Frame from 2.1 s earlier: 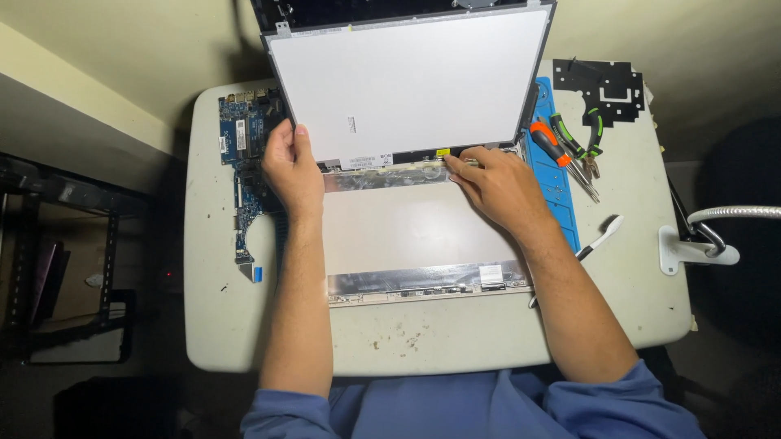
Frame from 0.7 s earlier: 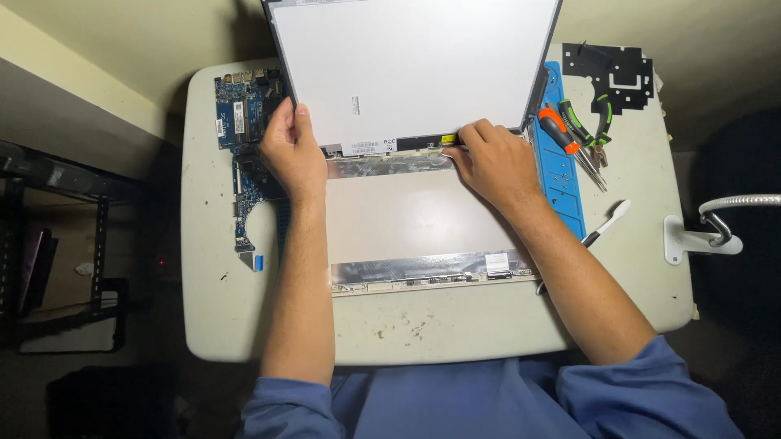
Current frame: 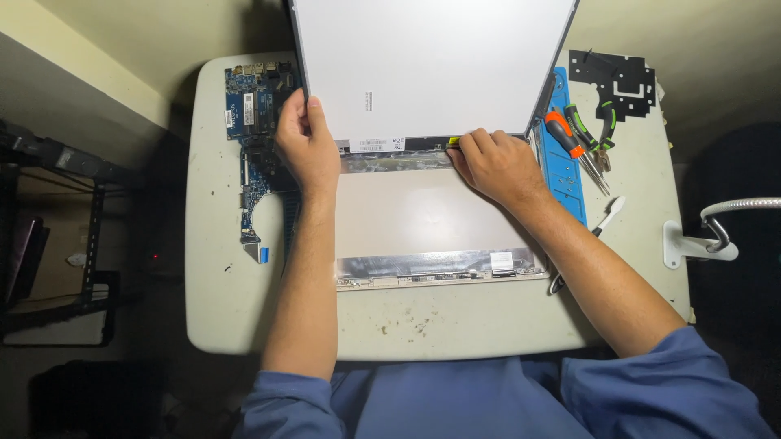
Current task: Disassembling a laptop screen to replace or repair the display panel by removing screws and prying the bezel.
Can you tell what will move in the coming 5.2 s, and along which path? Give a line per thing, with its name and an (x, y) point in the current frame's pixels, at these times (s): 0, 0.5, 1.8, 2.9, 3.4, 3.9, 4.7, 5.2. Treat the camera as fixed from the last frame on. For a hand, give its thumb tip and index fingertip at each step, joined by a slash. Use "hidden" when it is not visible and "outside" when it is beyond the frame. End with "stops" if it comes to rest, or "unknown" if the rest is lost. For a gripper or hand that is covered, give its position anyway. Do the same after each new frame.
white and black toothbrush: (593, 237) (593, 237) (593, 237) (593, 237) (596, 249) (539, 233) (256, 128) (287, 71)
left hand: (310, 102)/(308, 91) (308, 102)/(307, 90) (311, 102)/(307, 91) (313, 99)/(305, 94) (319, 101)/(310, 96) (358, 112)/(345, 92) (304, 148)/(288, 146) (313, 93)/(292, 85)
right hand: (456, 152)/(470, 150) (458, 151)/(470, 155) (477, 144)/(489, 151) (585, 201)/(613, 193) (596, 226)/(613, 208) (521, 212)/(535, 200) (537, 92)/(560, 78) (519, 104)/(540, 90)

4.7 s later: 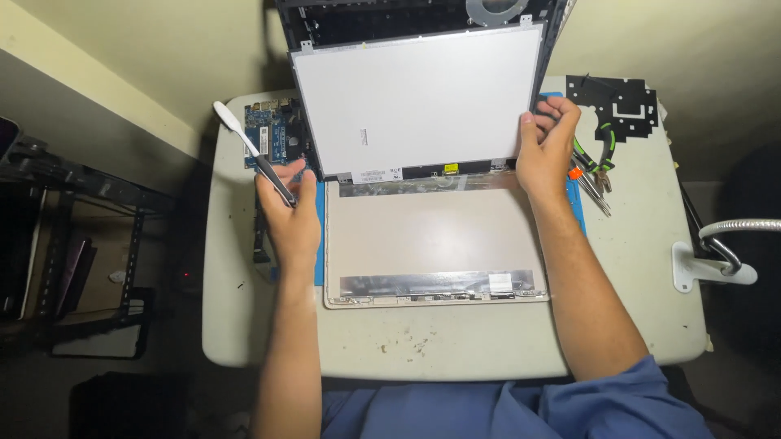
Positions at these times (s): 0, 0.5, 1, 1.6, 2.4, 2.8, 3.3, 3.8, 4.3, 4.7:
white-backed LCD panel: (420, 105) (419, 102) (430, 99) (432, 97) (427, 100) (424, 99) (442, 115) (438, 112) (435, 99) (431, 102)
white and black toothbrush: (259, 159) (291, 107) (299, 100) (294, 99) (290, 106) (296, 110) (302, 132) (299, 129) (299, 118) (302, 115)
left hand: (306, 174)/(292, 172) (319, 124)/(300, 118) (320, 106)/(313, 101) (321, 98)/(317, 93) (320, 104)/(314, 100) (317, 112)/(316, 112) (316, 121)/(318, 137) (315, 134)/(310, 127) (333, 135)/(311, 108) (331, 137)/(310, 119)
right hand: (529, 117)/(550, 102) (510, 129)/(528, 115) (471, 181)/(474, 174) (466, 173)/(464, 159) (461, 183)/(453, 163) (515, 149)/(545, 126) (551, 131)/(556, 123) (546, 121)/(552, 113) (504, 137)/(552, 93) (506, 141)/(542, 106)

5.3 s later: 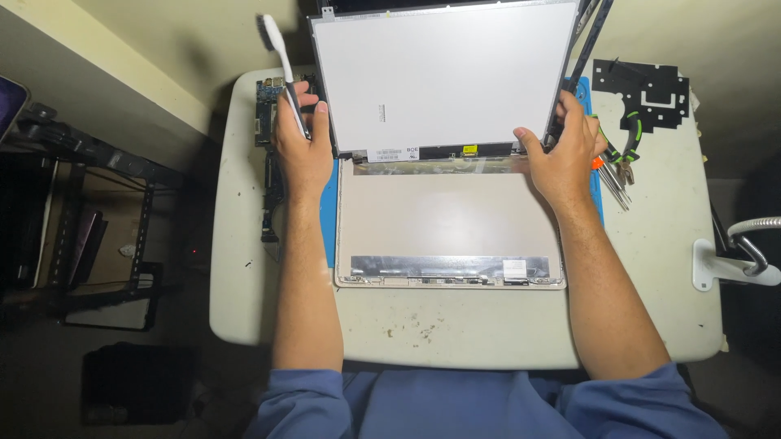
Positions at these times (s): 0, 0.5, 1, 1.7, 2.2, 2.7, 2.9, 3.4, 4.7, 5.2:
white and black toothbrush: (289, 85) (413, 161) (415, 277) (432, 279) (406, 283) (425, 282) (490, 282) (514, 283) (514, 221) (519, 209)
left hand: (317, 103)/(303, 84) (384, 180)/(402, 157) (377, 280)/(413, 279) (391, 285)/(429, 282) (365, 293)/(403, 287) (374, 297)/(422, 278) (454, 287)/(486, 283) (480, 288)/(510, 279) (482, 224)/(511, 221) (488, 211)/(514, 207)
right hand: (520, 132)/(561, 98) (522, 138)/(576, 93) (518, 221)/(530, 195) (516, 219)/(524, 193) (516, 218)/(525, 193) (515, 223)/(525, 192) (517, 217)/(524, 193) (517, 217)/(524, 192) (502, 173)/(526, 192) (494, 175)/(526, 191)

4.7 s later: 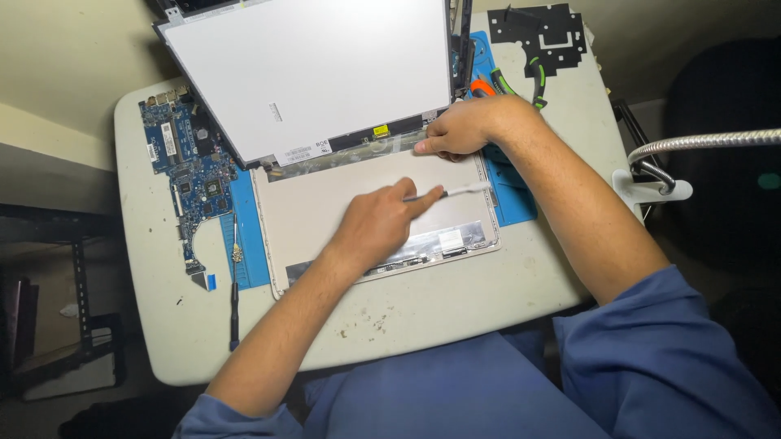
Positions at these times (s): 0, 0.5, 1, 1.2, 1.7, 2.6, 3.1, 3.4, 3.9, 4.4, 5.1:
white and black toothbrush: (439, 194) (442, 180) (430, 137) (439, 139) (441, 156) (441, 147) (454, 208) (455, 216) (456, 216) (392, 262) (309, 284)
left hand: (408, 204)/(438, 193) (411, 189)/(438, 179) (400, 153)/(427, 139) (411, 156)/(435, 142) (409, 163)/(432, 157) (412, 171)/(435, 150) (420, 218)/(445, 210) (421, 223)/(445, 218) (425, 227)/(444, 224) (340, 277)/(390, 257) (262, 302)/(301, 286)
right hand: (419, 147)/(450, 160) (414, 150)/(449, 159) (433, 179)/(447, 183) (401, 280)/(393, 223) (398, 280)/(385, 223) (398, 279)/(387, 233) (403, 279)/(400, 266) (401, 284)/(395, 275) (401, 285)/(396, 280) (434, 290)/(416, 278) (420, 240)/(404, 216)

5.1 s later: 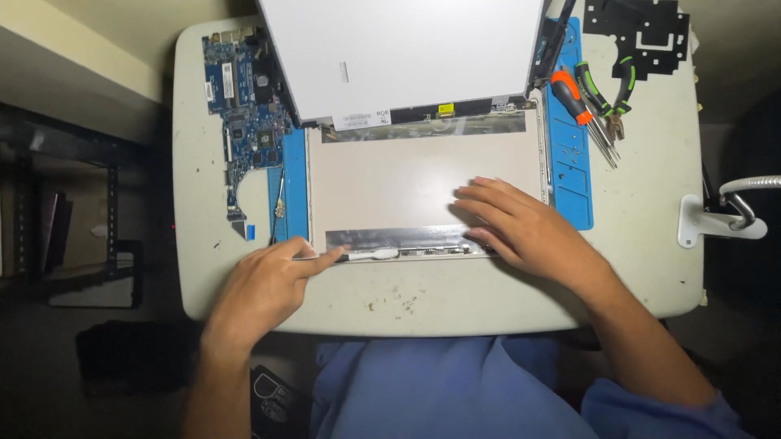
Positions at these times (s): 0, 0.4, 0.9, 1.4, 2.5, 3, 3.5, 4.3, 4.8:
white and black toothbrush: (345, 257) (308, 274) (276, 283) (311, 252) (305, 217) (306, 227) (304, 240) (301, 275) (325, 290)
left hand: (298, 267)/(338, 258) (260, 292)/(300, 273) (248, 315)/(275, 286) (302, 296)/(304, 257) (311, 257)/(302, 222) (306, 271)/(302, 236) (299, 281)/(299, 244) (292, 312)/(301, 276) (301, 330)/(319, 297)
right hand: (467, 233)/(455, 206) (412, 230)/(389, 203) (407, 231)/(391, 199) (385, 237)/(364, 194) (381, 239)/(368, 197) stops

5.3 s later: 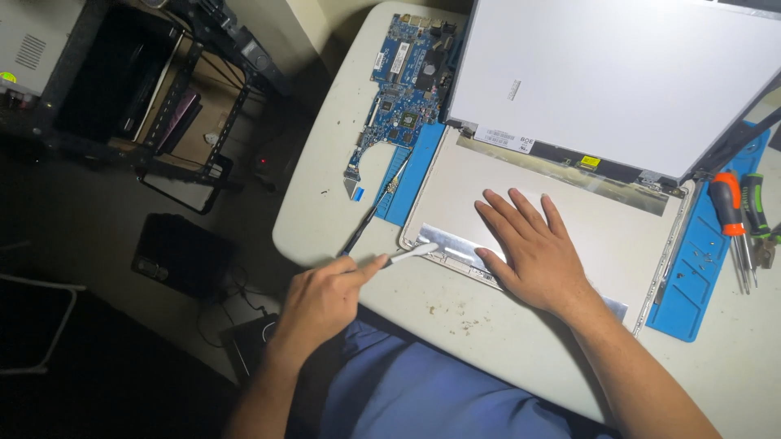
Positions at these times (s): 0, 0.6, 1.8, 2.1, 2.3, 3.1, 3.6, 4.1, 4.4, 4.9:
white and black toothbrush: (387, 261) (394, 259) (472, 275) (467, 271) (488, 279) (513, 293) (525, 298) (550, 304) (506, 288) (511, 291)
left hand: (355, 280)/(382, 262) (357, 268)/(386, 260) (432, 270)/(469, 271) (428, 266)/(467, 268) (450, 274)/(483, 279) (449, 278)/(515, 285) (462, 281)/(527, 289) (513, 297)/(542, 301) (444, 273)/(506, 278) (448, 279)/(510, 282)
right hand: (475, 252)/(480, 208) (498, 252)/(495, 213) (537, 255)/(542, 202) (538, 254)/(544, 203) (539, 255)/(544, 204) (555, 249)/(542, 208) (554, 249)/(547, 207) (553, 248)/(549, 209) (558, 249)/(551, 209) (586, 322)/(557, 235)

